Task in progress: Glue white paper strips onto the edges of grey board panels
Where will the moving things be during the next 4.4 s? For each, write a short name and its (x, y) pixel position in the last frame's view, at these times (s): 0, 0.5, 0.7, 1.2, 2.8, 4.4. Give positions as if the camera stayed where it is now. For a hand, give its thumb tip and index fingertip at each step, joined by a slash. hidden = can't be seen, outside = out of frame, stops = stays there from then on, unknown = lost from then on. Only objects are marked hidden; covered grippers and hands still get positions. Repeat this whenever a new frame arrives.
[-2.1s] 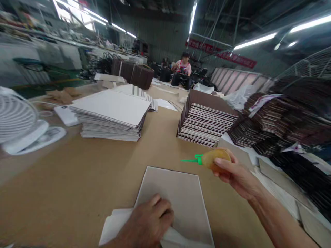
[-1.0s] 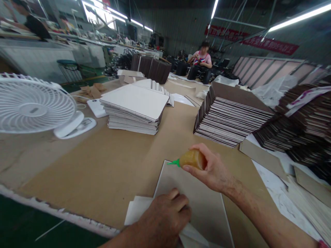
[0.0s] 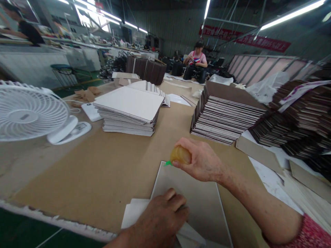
glue bottle with green nozzle: (180, 156) (184, 154) (190, 156) (206, 158) (273, 177) (251, 163)
bunch of white paper strips: (134, 211) (134, 212) (134, 212) (136, 212) hidden (168, 177)
left hand: (181, 224)/(183, 220) (179, 223)/(184, 219) (177, 222)/(184, 219) (172, 222)/(188, 218) unknown
right hand: (173, 163)/(177, 151) (180, 161)/(181, 150) (186, 162)/(188, 152) (203, 164)/(206, 155) (293, 174)/(277, 169) (255, 186)/(252, 190)

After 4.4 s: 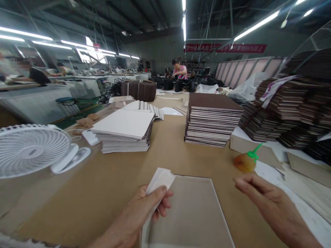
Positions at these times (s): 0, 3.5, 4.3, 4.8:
grey board panel: (189, 214) (183, 209) (183, 201) (184, 203)
right hand: (240, 182)/(241, 188) (207, 183)/(207, 177) (208, 185)/(209, 176) (209, 187)/(210, 181)

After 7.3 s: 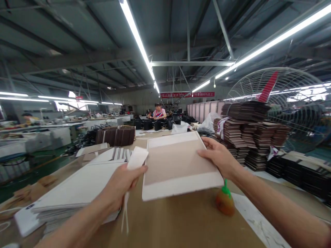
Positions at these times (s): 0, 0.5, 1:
grey board panel: (178, 164) (180, 141) (180, 142)
bunch of white paper strips: (136, 161) (156, 141) (156, 143)
single white paper strip: (173, 140) (178, 132) (178, 135)
left hand: (146, 168)/(139, 176) (162, 138)/(161, 141) (161, 140)/(160, 143)
right hand: (199, 152)/(197, 140) (190, 132)/(192, 131) (191, 135)/(192, 134)

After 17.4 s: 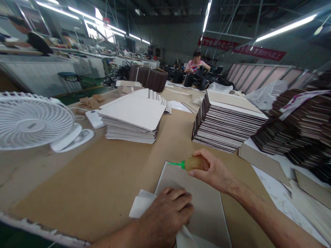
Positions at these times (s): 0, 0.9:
glue bottle with green nozzle: (195, 164) (182, 154)
right hand: (191, 171)/(194, 157) (179, 157)/(181, 152)

